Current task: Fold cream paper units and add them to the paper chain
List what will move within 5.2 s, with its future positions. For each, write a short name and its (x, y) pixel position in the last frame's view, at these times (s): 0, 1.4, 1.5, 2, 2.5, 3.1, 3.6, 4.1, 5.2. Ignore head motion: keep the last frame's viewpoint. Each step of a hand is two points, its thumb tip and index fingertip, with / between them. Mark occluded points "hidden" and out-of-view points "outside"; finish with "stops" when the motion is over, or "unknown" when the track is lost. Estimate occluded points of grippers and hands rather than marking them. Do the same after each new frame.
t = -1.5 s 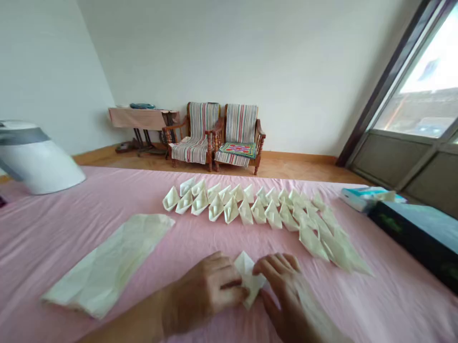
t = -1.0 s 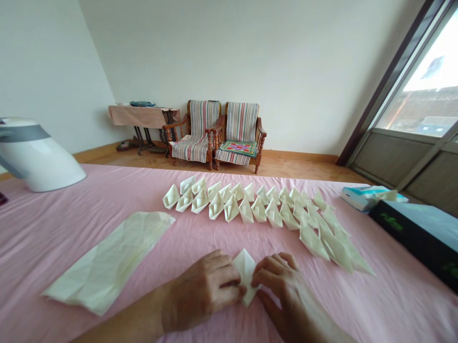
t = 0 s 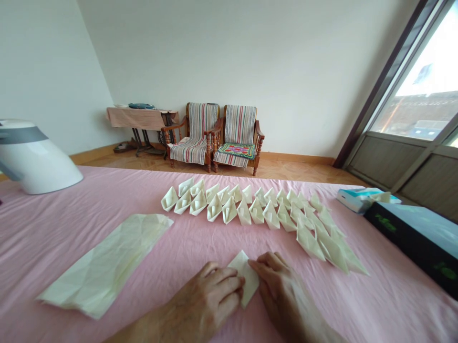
left hand: (235, 306)/(250, 299) (229, 308)/(249, 293) (233, 308)/(249, 297) (234, 294)/(239, 297) (239, 293)/(237, 289) (229, 278)/(229, 285) (224, 279)/(223, 283) (225, 275)/(223, 286) (226, 273)/(220, 278)
right hand: (261, 280)/(247, 281) (255, 274)/(242, 262) (250, 278)/(240, 265) (256, 304)/(244, 273) (250, 288)/(244, 289) (254, 279)/(254, 290) (261, 279)/(261, 287) (265, 280)/(260, 289) (255, 271)/(260, 280)

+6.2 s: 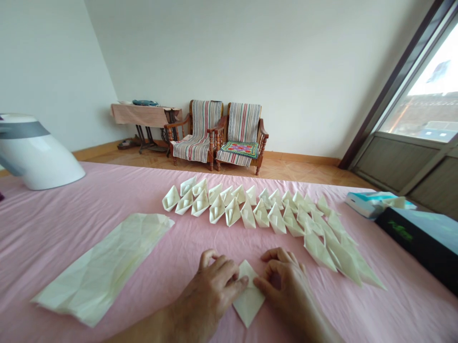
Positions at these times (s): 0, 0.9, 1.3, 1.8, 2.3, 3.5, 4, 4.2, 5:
small folded cream paper: (248, 291) (246, 291) (246, 290) (246, 290) (246, 291) (246, 291) (247, 289) (248, 290) (242, 279)
left hand: (240, 287)/(253, 286) (238, 306)/(249, 290) (226, 307)/(238, 296) (209, 281)/(222, 284) (218, 304)/(235, 302) (208, 299)/(220, 311) (233, 288)/(227, 293) (230, 281)/(226, 295) (228, 287)/(229, 304)
right hand: (259, 278)/(264, 288) (253, 301)/(245, 296) (266, 308)/(257, 312) (269, 299)/(261, 304) (276, 309)/(263, 312) (273, 306)/(263, 311) (273, 300)/(267, 313) (274, 302)/(266, 313) (269, 302)/(256, 284)

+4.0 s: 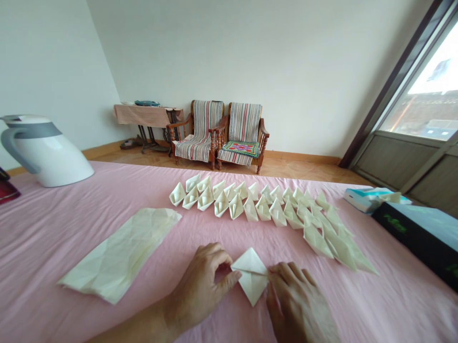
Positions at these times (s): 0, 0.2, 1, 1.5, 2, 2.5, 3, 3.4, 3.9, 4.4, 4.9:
small folded cream paper: (251, 273) (251, 275) (246, 261) (257, 263) (256, 279) (253, 278) (253, 273) stops
left hand: (238, 272)/(233, 276) (235, 267)/(231, 278) (234, 267)/(236, 282) (245, 279)/(245, 269) (240, 272)/(241, 286) (246, 287)/(243, 299) (241, 278)/(240, 289) (239, 276)/(239, 290) (237, 276)/(236, 282) (240, 276)/(236, 282) (241, 273)/(233, 276)
right hand: (274, 283)/(269, 294) (275, 284)/(268, 294) (270, 282)/(260, 266) (281, 271)/(271, 272) (275, 279)/(263, 272) (265, 290)/(255, 292) (272, 282)/(269, 287) (264, 279)/(253, 287) (270, 278)/(267, 285) (259, 279)/(255, 286) (265, 275)/(269, 286)

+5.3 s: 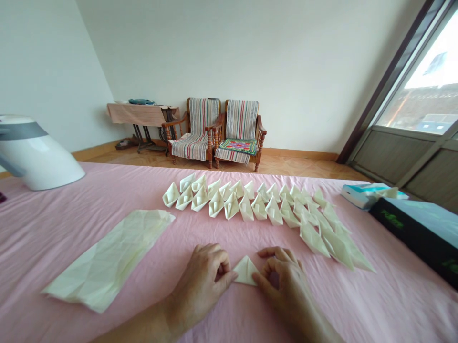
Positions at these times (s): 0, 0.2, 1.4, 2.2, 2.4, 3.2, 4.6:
left hand: (235, 275)/(227, 278) (234, 274)/(227, 279) (248, 282)/(254, 283) (247, 282)/(253, 283) (246, 282)/(252, 282) (242, 271)/(255, 274) (231, 260)/(244, 267)
right hand: (259, 272)/(264, 286) (258, 272)/(263, 284) (255, 269)/(265, 285) (259, 303)/(253, 286) (260, 301)/(257, 288) (266, 303)/(246, 285) (240, 315)/(231, 280)

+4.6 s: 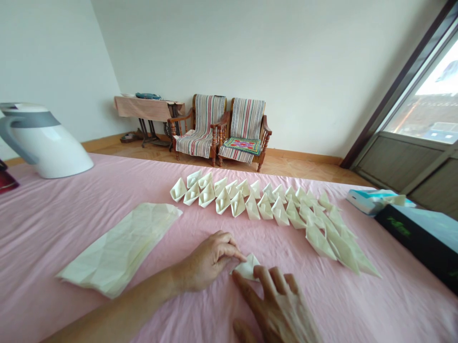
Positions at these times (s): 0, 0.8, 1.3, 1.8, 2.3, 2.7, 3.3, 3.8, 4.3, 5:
small folded cream paper: (250, 269) (250, 268) (252, 269) (253, 270) (255, 270) (254, 271) (252, 267) (251, 259) (255, 263) (255, 261)
left hand: (238, 256)/(251, 264) (241, 260)/(249, 264) (249, 281)/(247, 268) (247, 285)/(248, 263) (238, 269)/(242, 273) (245, 271)/(250, 262) (247, 262)/(236, 271) (255, 273)/(246, 270) (257, 271)/(255, 252) (253, 271)/(256, 253)
right hand: (246, 310)/(238, 276) (235, 324)/(238, 273) (260, 299)/(258, 280) (279, 291)/(273, 276) (268, 283)/(271, 258) (265, 282)/(264, 292) (267, 274)/(267, 274) (259, 284)/(249, 265) (260, 267)/(257, 259) (253, 260)/(251, 261)

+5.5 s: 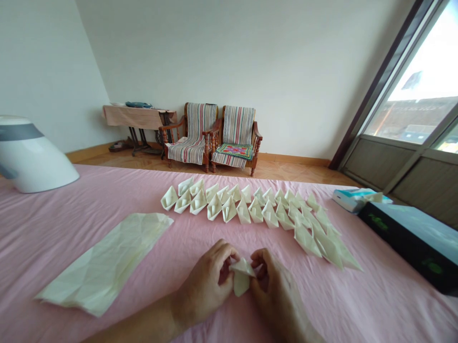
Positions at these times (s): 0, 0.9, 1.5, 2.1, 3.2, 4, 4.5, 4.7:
left hand: (230, 275)/(241, 269) (235, 281)/(243, 286) (237, 281)/(245, 288) (233, 281)/(248, 277) (237, 295)/(256, 289) (233, 288)/(251, 285) (235, 305)/(258, 301) (235, 307)/(256, 306)
right hand: (256, 279)/(251, 267) (257, 291)/(241, 292) (264, 285)/(246, 280) (262, 287)/(244, 269) (265, 304)/(243, 299) (260, 306)/(245, 305) (268, 296)/(260, 312) (274, 281)/(261, 281)

